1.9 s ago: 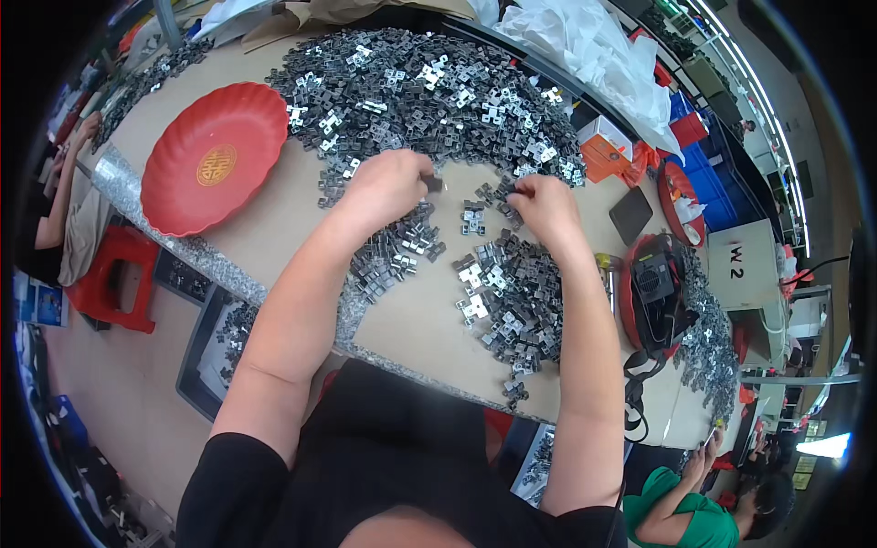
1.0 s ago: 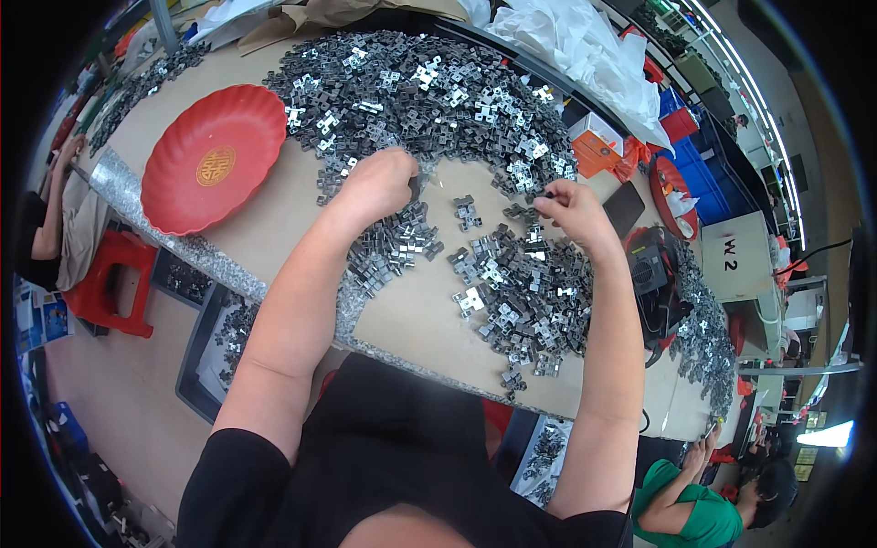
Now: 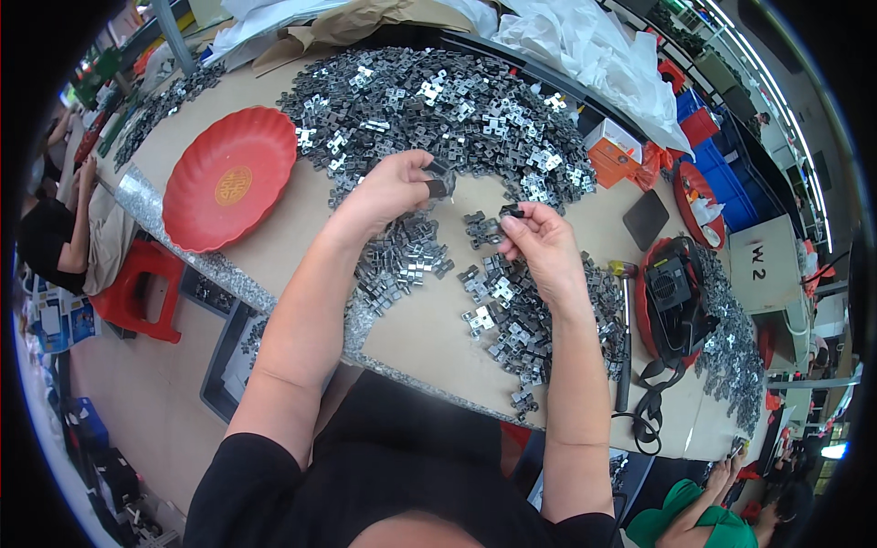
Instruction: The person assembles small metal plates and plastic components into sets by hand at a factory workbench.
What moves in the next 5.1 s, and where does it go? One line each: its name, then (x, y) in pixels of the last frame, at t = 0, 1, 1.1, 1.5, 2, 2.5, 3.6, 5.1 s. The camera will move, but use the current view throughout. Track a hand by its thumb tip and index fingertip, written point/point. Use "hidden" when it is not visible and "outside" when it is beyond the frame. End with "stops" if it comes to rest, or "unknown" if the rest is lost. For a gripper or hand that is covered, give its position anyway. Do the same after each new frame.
small metal hinge clip: (441, 179) (472, 214) (473, 216) (479, 222) (485, 221) (487, 234) hidden hidden
notched metal plate: (503, 230) (487, 220) (487, 222) (492, 224) (494, 210) (495, 225) hidden hidden
small metal hinge clip: hidden hidden hidden hidden hidden hidden (452, 248) (479, 206)
notched metal plate: hidden hidden hidden hidden hidden hidden (521, 213) (498, 213)
left hand: (438, 194)/(446, 183) (469, 224)/(488, 222) (460, 229)/(487, 225) (459, 230)/(490, 225) (480, 230)/(492, 226) (480, 244)/(483, 242) (439, 259)/(456, 246) (477, 204)/(488, 209)
right hand: (508, 222)/(506, 217) (494, 229)/(497, 215) (493, 230)/(496, 218) (495, 234)/(495, 230) (509, 218)/(503, 219) (507, 230)/(502, 236) (524, 219)/(529, 209) (507, 219)/(512, 207)

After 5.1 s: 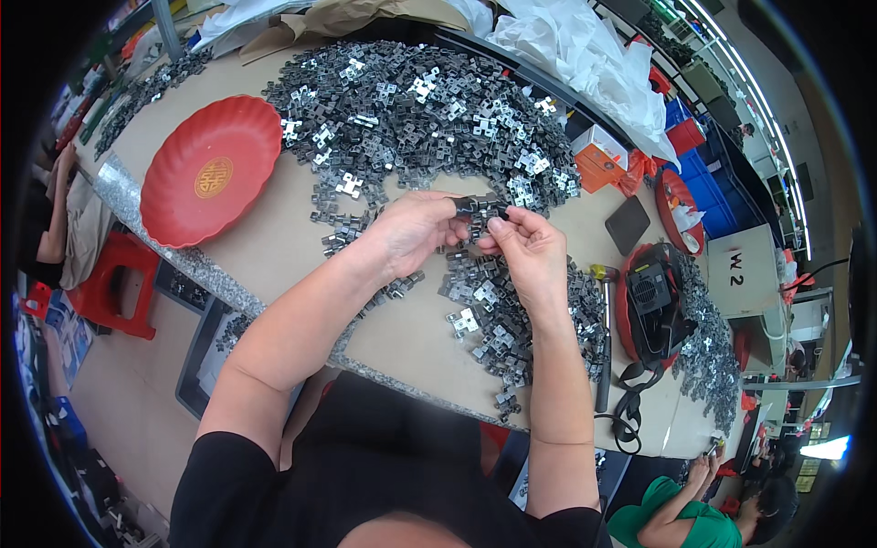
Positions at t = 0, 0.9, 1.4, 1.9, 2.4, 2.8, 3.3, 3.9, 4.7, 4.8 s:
notched metal plate: (486, 215) (482, 207) (493, 262) hidden hidden hidden hidden hidden hidden hidden
small metal hinge clip: hidden hidden hidden (460, 219) (471, 201) (470, 200) (475, 211) stops
notched metal plate: hidden hidden hidden hidden (536, 196) (535, 215) (493, 220) (491, 222) (491, 212) (491, 208)
left hand: (467, 205)/(478, 211) (460, 228)/(481, 222) (443, 243)/(444, 227) (444, 223)/(453, 202) (459, 207)/(472, 197) (455, 207)/(466, 199) (475, 211)/(482, 211) (472, 212)/(479, 214) (473, 218)/(482, 220) (477, 220)/(485, 216)
right hand: (496, 222)/(500, 209) (496, 214)/(492, 213) (496, 249)/(503, 254) (536, 198)/(550, 189) (526, 205)/(538, 197) (544, 210)/(537, 198) (502, 228)/(511, 209) (499, 226)/(504, 215) (499, 221)/(495, 211) (499, 218)/(495, 211)

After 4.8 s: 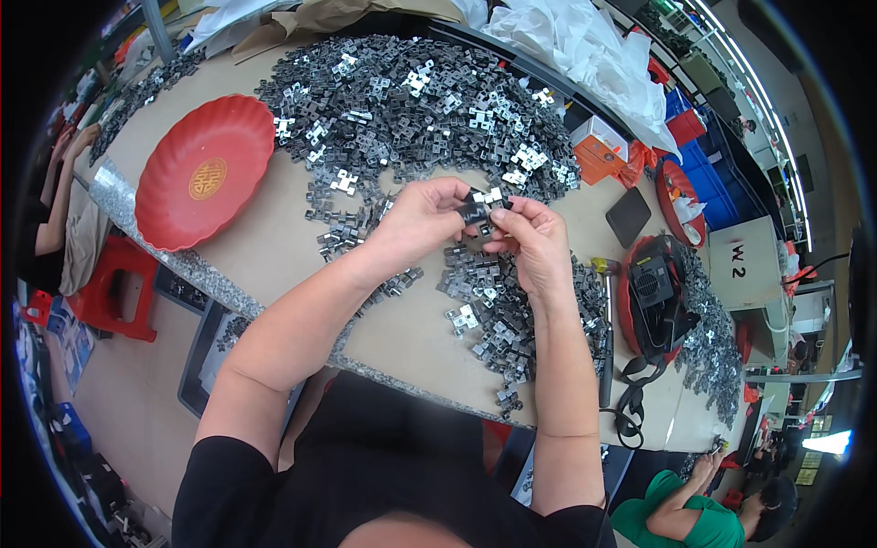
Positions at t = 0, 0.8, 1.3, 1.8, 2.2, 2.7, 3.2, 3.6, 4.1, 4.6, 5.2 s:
small metal hinge clip: (476, 210) (457, 183) (467, 196) hidden hidden hidden hidden hidden hidden hidden hidden
notched metal plate: (489, 203) (466, 169) (473, 182) (477, 260) hidden hidden hidden hidden hidden hidden hidden
small metal hinge clip: hidden hidden hidden hidden (427, 213) (464, 198) (464, 204) (469, 212) (470, 216) (473, 219) hidden
notched metal plate: hidden hidden hidden hidden (519, 198) (534, 193) (482, 210) (486, 214) (485, 214) (482, 206) (473, 247)
left hand: (475, 215)/(483, 211) (456, 192)/(461, 193) (454, 209)/(473, 211) (399, 222)/(420, 206) (412, 217)/(423, 203) (448, 198)/(462, 190) (461, 201)/(464, 202) (469, 213)/(471, 211) (461, 216)/(467, 214) (462, 229)/(465, 232) (367, 184)/(383, 169)
right hand: (498, 212)/(494, 205) (479, 181)/(476, 174) (487, 193)/(479, 191) (486, 264)/(492, 255) (517, 203)/(527, 197) (538, 201)/(547, 193) (488, 222)/(496, 205) (491, 229)/(490, 222) (490, 231)/(487, 225) (490, 218)/(485, 217) (480, 257)/(489, 250)

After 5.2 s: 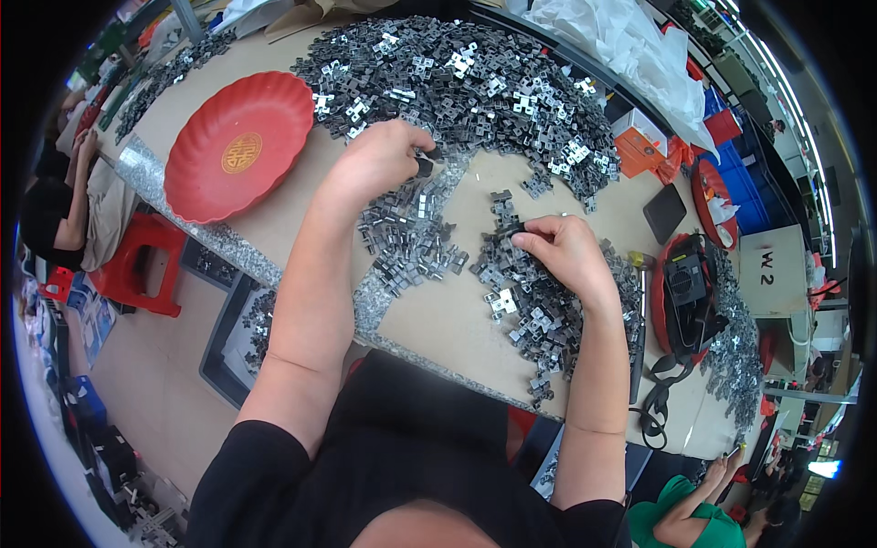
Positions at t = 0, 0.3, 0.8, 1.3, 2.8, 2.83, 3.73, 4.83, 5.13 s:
small metal hinge clip: hidden hidden (488, 167) (506, 179) (511, 200) (511, 200) (524, 208) hidden hidden
notched metal plate: hidden hidden (534, 181) (544, 201) (525, 206) (525, 206) (532, 195) (563, 230) hidden
left hand: (409, 162)/(426, 149) (427, 191)/(439, 177) (492, 169)/(493, 165) (503, 173)/(511, 167) (509, 203)/(526, 186) (506, 204)/(525, 186) (518, 215)/(531, 213) (438, 204)/(445, 191) (458, 200)/(462, 187)
right hand: (522, 241)/(529, 236) (557, 229)/(569, 231) (539, 187)/(541, 168) (554, 196)/(543, 188) (533, 214)/(531, 202) (533, 213)/(532, 203) (547, 206)/(543, 205) (564, 242)/(582, 256) (585, 209)/(593, 211)

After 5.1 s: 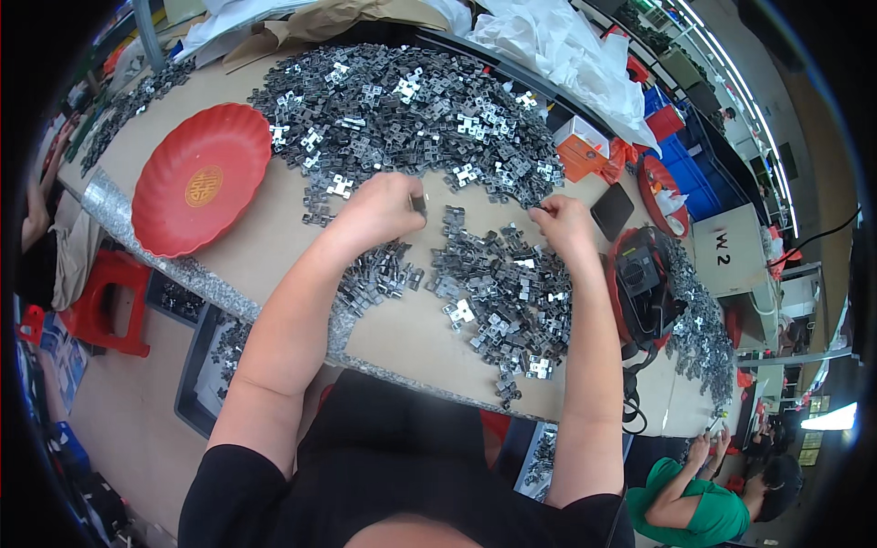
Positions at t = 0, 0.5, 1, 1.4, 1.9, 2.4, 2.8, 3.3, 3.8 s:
small metal hinge clip: (421, 204) (454, 193) (457, 200) (458, 201) (460, 198) (464, 203) (465, 207) (458, 219) hidden
notched metal plate: hidden (519, 199) (491, 201) (475, 209) (474, 199) (477, 200) (472, 194) (465, 205) (457, 259)
left hand: (409, 221)/(412, 208) (444, 194)/(453, 181) (448, 195)/(455, 187) (455, 197)/(455, 189) (456, 197)/(460, 185) (464, 207)/(469, 197) (448, 206)/(457, 190) (459, 223)/(456, 220) (390, 246)/(405, 228)
right hand: (532, 217)/(540, 219) (511, 206)/(524, 188) (500, 201)/(499, 189) (484, 209)/(486, 204) (483, 209)/(485, 192) (486, 211)/(481, 202) (483, 207)/(479, 196) (474, 215)/(469, 209) (474, 248)/(481, 245)

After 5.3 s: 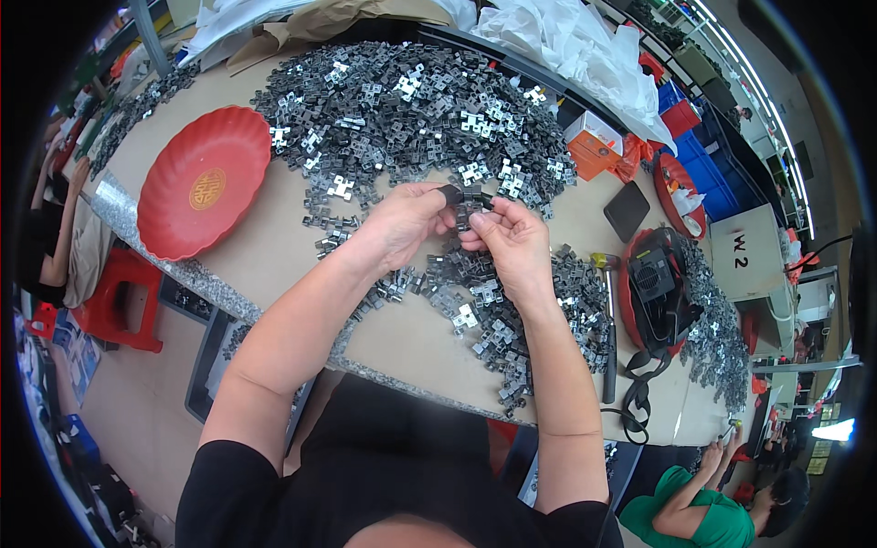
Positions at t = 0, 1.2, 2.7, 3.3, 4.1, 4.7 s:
small metal hinge clip: (460, 207) (477, 224) hidden hidden hidden hidden
small metal hinge clip: hidden hidden (448, 181) (454, 193) (459, 202) (468, 213)
notched metal plate: hidden hidden hidden (498, 214) (474, 214) (482, 210)
left hand: (453, 197)/(465, 200) (457, 231)/(473, 226) (438, 176)/(449, 165) (441, 198)/(456, 179) (459, 210)/(471, 197) (472, 216)/(481, 204)
right hand: (480, 215)/(480, 205) (496, 220)/(492, 215) (499, 177)/(502, 161) (509, 209)/(503, 187) (485, 222)/(493, 201) (490, 221)/(486, 216)

